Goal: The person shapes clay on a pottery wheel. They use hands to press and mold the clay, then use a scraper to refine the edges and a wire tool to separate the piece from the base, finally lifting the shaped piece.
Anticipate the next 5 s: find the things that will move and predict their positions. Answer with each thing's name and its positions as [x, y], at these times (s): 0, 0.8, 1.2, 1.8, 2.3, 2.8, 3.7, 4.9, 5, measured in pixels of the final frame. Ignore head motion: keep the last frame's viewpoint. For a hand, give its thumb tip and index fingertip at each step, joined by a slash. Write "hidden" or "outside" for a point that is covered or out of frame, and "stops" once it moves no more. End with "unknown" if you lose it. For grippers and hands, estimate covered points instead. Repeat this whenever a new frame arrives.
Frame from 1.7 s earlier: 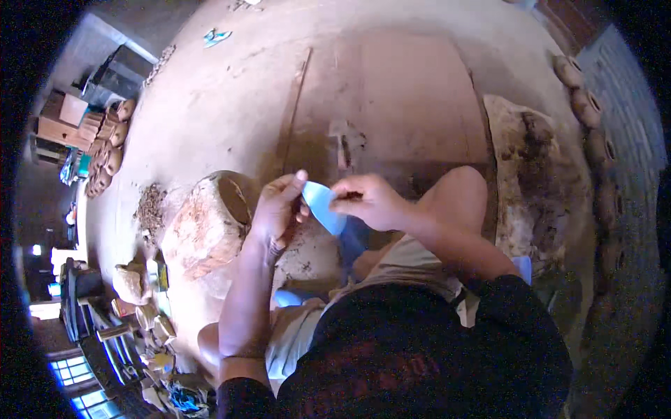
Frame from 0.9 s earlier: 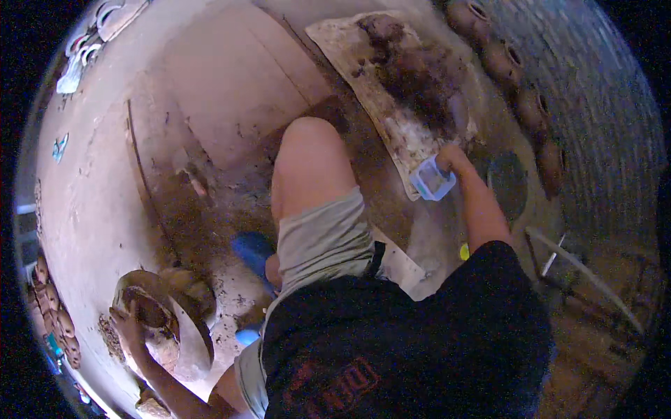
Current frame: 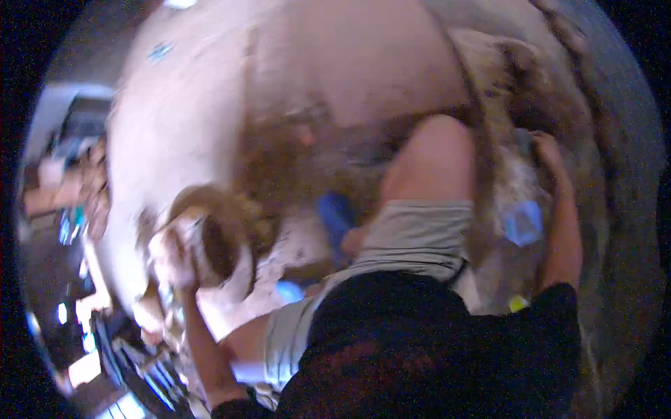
blue plastic scraper: hidden [238, 212] [231, 212] [203, 218] [229, 260] [239, 200] [218, 214] [235, 213] [234, 220]
left hand: [194, 240]/[178, 226] [233, 271]/[194, 236] [235, 269]/[196, 231] [231, 255]/[192, 225] [238, 255]/[198, 224] [194, 235]/[184, 220] [200, 231]/[189, 213] [188, 225]/[177, 214] [190, 223]/[177, 213]
right hand: [540, 144]/[536, 138] [237, 207]/[233, 201] [228, 205]/[220, 202] [210, 216]/[203, 215] [236, 255]/[228, 256] [240, 202]/[235, 197] [229, 216]/[221, 209] [238, 219]/[236, 213] [241, 224]/[238, 219]

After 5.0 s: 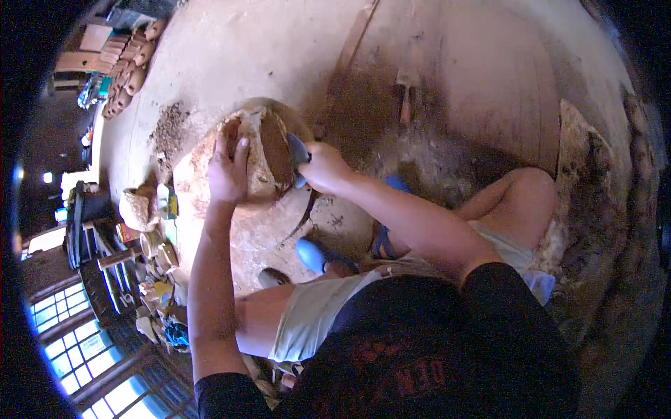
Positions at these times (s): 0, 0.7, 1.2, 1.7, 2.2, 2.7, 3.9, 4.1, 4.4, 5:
blue plastic scraper: [298, 159] [297, 164] [296, 167] [281, 167] [256, 147] [287, 137] [291, 121] [283, 127] [286, 150] [284, 96]
clay-filled plaster mold: [235, 159] [226, 166] [221, 168] [220, 171] [214, 179] [233, 171] [230, 162] [231, 162] [228, 163] [223, 165]
left hand: [246, 140]/[234, 120] [254, 139]/[238, 120] [256, 141]/[239, 121] [254, 147]/[238, 123] [252, 154]/[245, 138] [242, 157]/[229, 145] [238, 145]/[224, 137] stops
right hand: [305, 167]/[302, 159] [290, 178]/[288, 166] [288, 180]/[286, 171] [271, 179]/[269, 171] [269, 167]/[270, 157] [294, 147]/[296, 141] [301, 140]/[299, 131] [297, 145]/[292, 134] [297, 167]/[293, 153] [282, 117]/[282, 113]

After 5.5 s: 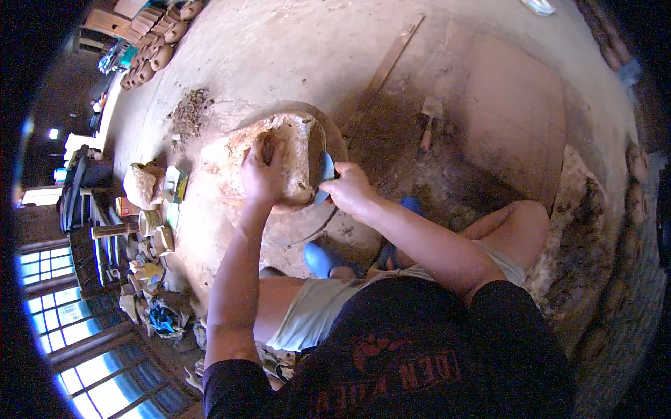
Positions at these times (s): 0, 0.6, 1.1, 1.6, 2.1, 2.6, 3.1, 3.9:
blue plastic scraper: [326, 176] [319, 100] [336, 158] [337, 144] [313, 168] [343, 200] [381, 186] [438, 166]
clay-filled plaster mold: [263, 160] [264, 165] [261, 168] [273, 159] [266, 162] [279, 162] [267, 159] [257, 160]
left hand: [281, 147]/[267, 136] [278, 145]/[274, 136] [259, 157]/[250, 150] [264, 156]/[258, 147] [262, 153]/[254, 149] [342, 196]/[332, 191] [253, 167]/[244, 165] [245, 166]/[239, 164]
right hand: [322, 186]/[322, 181] [309, 130]/[307, 123] [345, 152]/[344, 147] [331, 150]/[329, 143] [320, 173]/[315, 165] [353, 201]/[353, 191] [367, 157]/[370, 151] [338, 180]/[330, 176]

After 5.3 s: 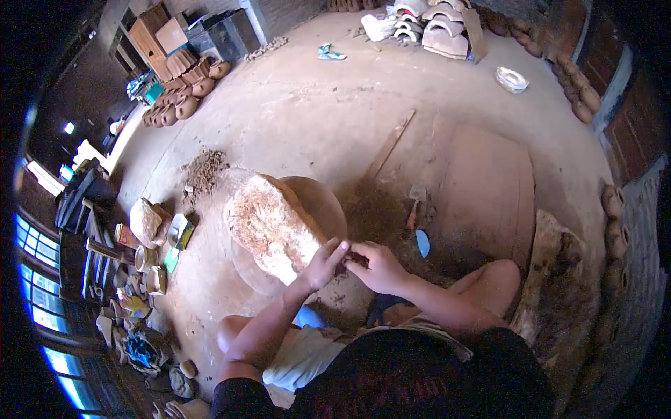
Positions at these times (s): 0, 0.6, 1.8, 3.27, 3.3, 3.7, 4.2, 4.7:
clay-filled plaster mold: [272, 227] [272, 227] [287, 224] [291, 218] stops
left hand: [341, 239]/[350, 244] [334, 204]/[327, 204] [326, 234]/[316, 223] [353, 249]/[350, 251] [355, 251]/[350, 253] [349, 242]/[347, 247] [305, 214]/[290, 208] [306, 219]/[294, 211]
right hand: [349, 266]/[350, 252] [379, 239]/[383, 238] [336, 284]/[327, 265] [358, 259]/[361, 255] [359, 262]/[361, 259] [364, 256]/[367, 249] [345, 249]/[341, 250] [340, 274]/[337, 263]

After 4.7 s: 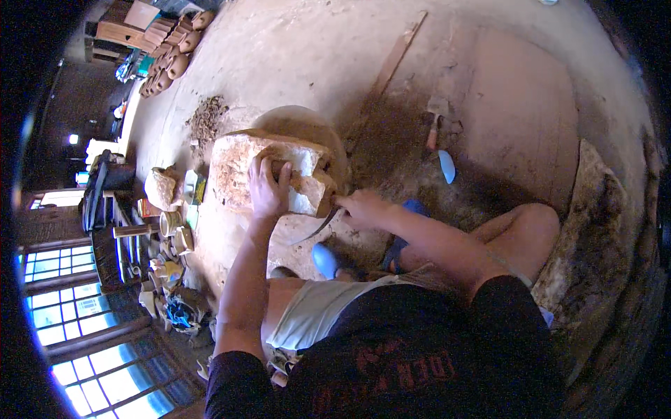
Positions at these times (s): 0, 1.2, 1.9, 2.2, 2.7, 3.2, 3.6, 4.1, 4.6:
clay-filled plaster mold: [270, 174] [263, 178] [258, 178] [258, 178] [258, 178] [267, 175] [259, 176] stops
left hand: [289, 165]/[275, 158] [288, 171]/[274, 164] [346, 194]/[333, 190] [353, 195]/[360, 204] [276, 169]/[277, 166] [276, 172]/[266, 163] [277, 179]/[268, 172] stops
right hand: [343, 219]/[339, 205] [328, 226]/[330, 232] [353, 207]/[350, 190] [360, 216]/[359, 203] [362, 176]/[361, 167] [337, 178]/[337, 171] [337, 206]/[337, 192] [334, 214]/[324, 199] [341, 217]/[333, 192]

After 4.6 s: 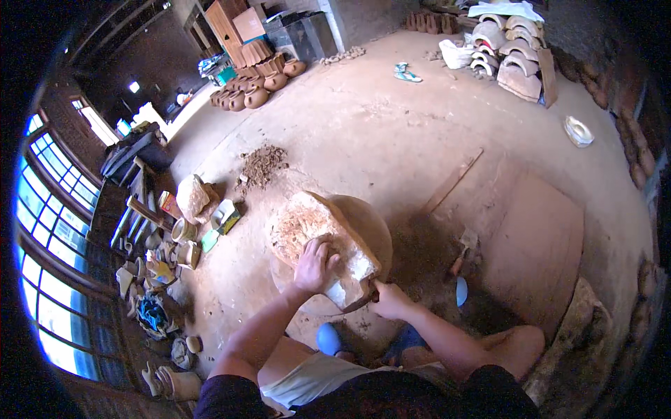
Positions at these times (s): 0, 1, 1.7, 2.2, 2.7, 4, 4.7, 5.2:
clay-filled plaster mold: [321, 245] [319, 242] [318, 249] [337, 251] [323, 255] [318, 242] [320, 239] [323, 237]
metal trowel with wooden handle: [463, 252] [463, 252] [463, 252] [463, 252] [463, 252] [463, 252] [444, 246] [410, 257]
left hand: [339, 256]/[332, 245] [337, 253]/[330, 241] [329, 253]/[323, 239] [332, 259]/[329, 243] [360, 269]/[345, 230] [299, 249]/[281, 242] [299, 250]/[286, 235] [303, 245]/[299, 259]
right hand: [371, 305]/[370, 283] [386, 293]/[383, 281] [359, 294]/[353, 279] [369, 305]/[361, 301] [497, 300]/[489, 312] [456, 264]/[463, 263] [447, 253]/[447, 257] [425, 272]/[427, 260]

